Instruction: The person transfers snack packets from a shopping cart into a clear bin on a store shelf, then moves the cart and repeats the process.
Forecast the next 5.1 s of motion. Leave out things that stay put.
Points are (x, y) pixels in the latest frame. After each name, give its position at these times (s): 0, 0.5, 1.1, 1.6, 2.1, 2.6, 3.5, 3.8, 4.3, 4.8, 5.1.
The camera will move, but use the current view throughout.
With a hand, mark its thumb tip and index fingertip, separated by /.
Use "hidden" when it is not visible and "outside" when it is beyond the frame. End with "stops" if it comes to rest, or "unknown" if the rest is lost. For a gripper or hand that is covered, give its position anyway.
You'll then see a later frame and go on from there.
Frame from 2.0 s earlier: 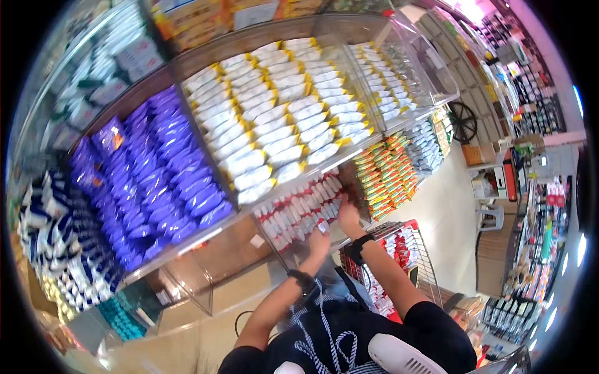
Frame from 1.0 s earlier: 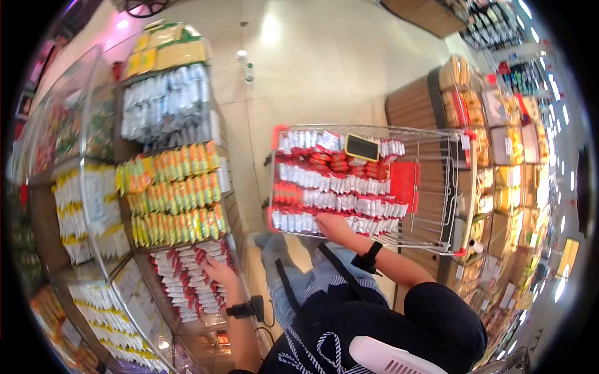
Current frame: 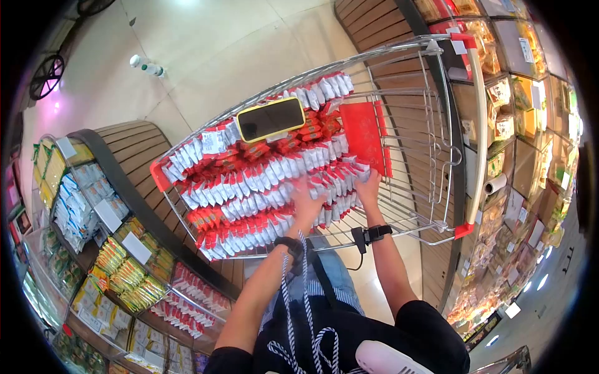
row of red-and-white snack packets: (337, 180) (335, 180) (201, 242) (177, 333) (197, 307) (198, 295) (188, 299) stops
left hand: (326, 196)/(304, 175) (323, 200)/(309, 183) (203, 274)/(178, 267) (194, 345)/(186, 344) (204, 324)/(203, 320) (204, 304)/(205, 308) (179, 312)/(172, 326) (231, 252)/(203, 248) (318, 223)/(304, 207) (335, 223)/(317, 216) (340, 221)/(323, 215)
right hand: (357, 179)/(369, 168) (352, 183)/(362, 163) (221, 237)/(209, 201) (173, 333)/(151, 321) (192, 302)/(177, 288) (188, 294)/(171, 282) (268, 241)/(268, 233) (358, 186)/(366, 179) (344, 187)/(369, 179) (343, 198)/(359, 178) (344, 196)/(352, 177)

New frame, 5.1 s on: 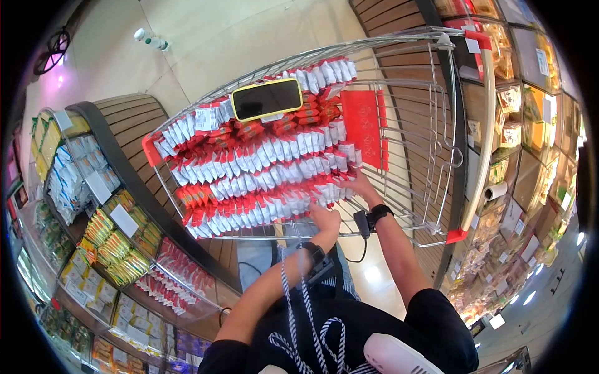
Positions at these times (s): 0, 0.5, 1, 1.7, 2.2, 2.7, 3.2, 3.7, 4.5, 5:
short row of red-and-white snack packets: (331, 192) (335, 195) (263, 226) (163, 319) (163, 310) (168, 305) (163, 308) (155, 301) stops
left hand: (331, 209)/(313, 202) (329, 212)/(310, 203) (257, 252)/(232, 246) (175, 329)/(179, 328) (172, 322)/(176, 324) (169, 326)/(167, 324) (173, 323)/(173, 326) (175, 320)/(173, 323) (184, 313)/(176, 328) (197, 249)/(172, 246)
right hand: (337, 184)/(348, 165) (344, 191)/(356, 176) (291, 210)/(305, 178) (159, 319)/(141, 300) (158, 309)/(144, 289) (160, 299)/(148, 287) (155, 308)/(147, 302) (160, 308)/(147, 294) (152, 315)/(135, 303) (235, 218)/(243, 211)

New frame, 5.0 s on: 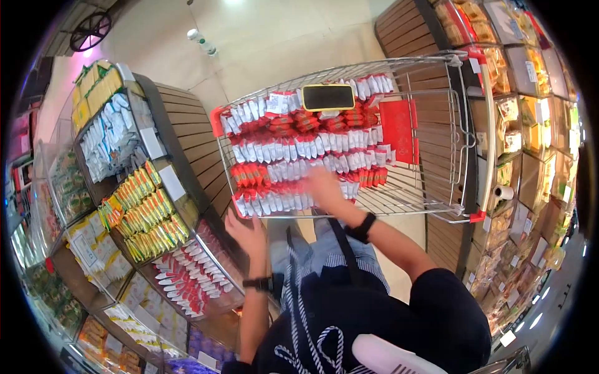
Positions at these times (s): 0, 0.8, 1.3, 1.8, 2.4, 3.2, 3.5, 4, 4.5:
long row of red-and-white snack packets: (307, 198) (307, 198) (312, 193) (313, 192) (313, 192) (319, 191) (319, 191) (329, 188) (293, 184)
left hand: (256, 215)/(228, 209) (272, 204)/(251, 188) (295, 205)/(275, 196) (292, 203)/(275, 192) (296, 202)/(275, 194) (302, 201)/(288, 185) (300, 198)/(287, 182) (316, 197)/(303, 183) (280, 205)/(254, 191)
right hand: (301, 185)/(309, 179) (332, 194)/(349, 180) (330, 192)/(349, 177) (331, 191)/(348, 181) (333, 191)/(349, 179) (345, 189)/(362, 176) (340, 187)/(358, 174) (345, 189)/(361, 175) (327, 176)/(346, 146)

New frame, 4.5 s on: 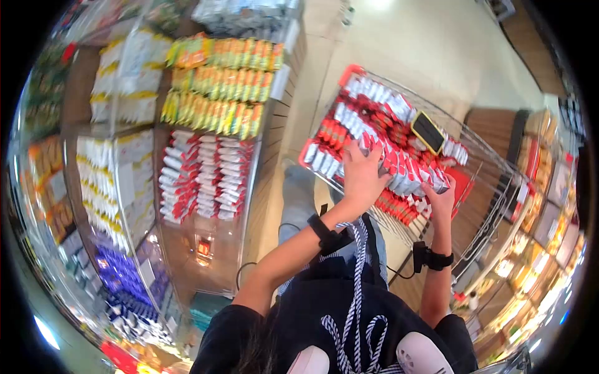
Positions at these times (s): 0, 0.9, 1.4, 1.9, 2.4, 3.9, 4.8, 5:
long row of red-and-white snack packets: (404, 168) (190, 197) (195, 184) (204, 175) (204, 177) stops
few loose red-and-white snack packets: (428, 203) (428, 203) (428, 203) (428, 203) (428, 203) (428, 203) (427, 162) (438, 168)
left hand: (386, 175)/(379, 149) (194, 221)/(180, 221) (191, 203)/(185, 208) (199, 199)/(190, 205) (195, 192)/(196, 196) (345, 166)/(325, 136) (395, 158)/(394, 133) (393, 157)/(393, 133)
right hand: (423, 183)/(442, 174) (194, 191)/(194, 150) (192, 175)/(190, 141) (197, 165)/(196, 127) (189, 166)/(191, 131) (408, 185)/(413, 182) (432, 162)/(442, 161) (445, 174)/(453, 165)

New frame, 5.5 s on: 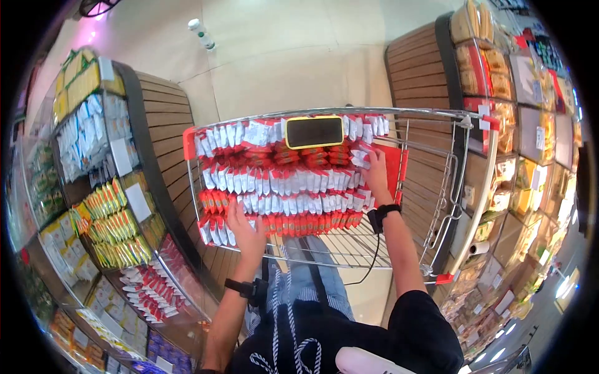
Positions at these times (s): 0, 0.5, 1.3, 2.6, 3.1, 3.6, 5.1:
few loose red-and-white snack packets: (361, 156) (183, 286) (133, 343) (132, 304) hidden hidden hidden
left hand: (259, 218)/(241, 202) (170, 288)/(165, 268) (139, 341)/(129, 332) (135, 296)/(131, 292) (142, 298)/(132, 291) (149, 300)/(134, 299) (233, 236)/(205, 224)
right hand: (361, 168)/(368, 152) (189, 292)/(183, 261) (133, 341)/(129, 331) (122, 291)/(110, 286) (132, 279)/(120, 275) (130, 289)/(116, 275) (239, 230)/(246, 223)

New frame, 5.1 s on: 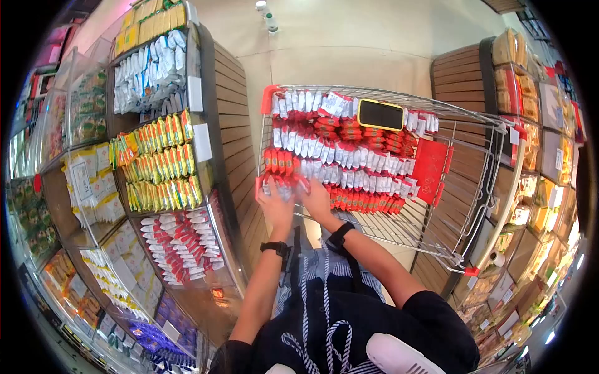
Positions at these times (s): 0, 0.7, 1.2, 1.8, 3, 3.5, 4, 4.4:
small bunch of red-and-white snack packets: (282, 188) (196, 245) (203, 266) (202, 264) (206, 270) (209, 274) hidden hidden
left hand: (294, 195)/(269, 178) (206, 251)/(181, 253) (206, 274)/(196, 281) (206, 275)/(194, 281) (186, 273)/(187, 272) (191, 286)/(188, 282) (304, 193)/(295, 183) (333, 144)/(325, 140)
right hand: (301, 191)/(309, 185) (212, 247)/(204, 228) (205, 258)/(200, 251) (206, 266)/(199, 253) (214, 275)/(198, 256) (295, 233)/(294, 223) (404, 178)/(413, 175) (397, 162)/(418, 161)

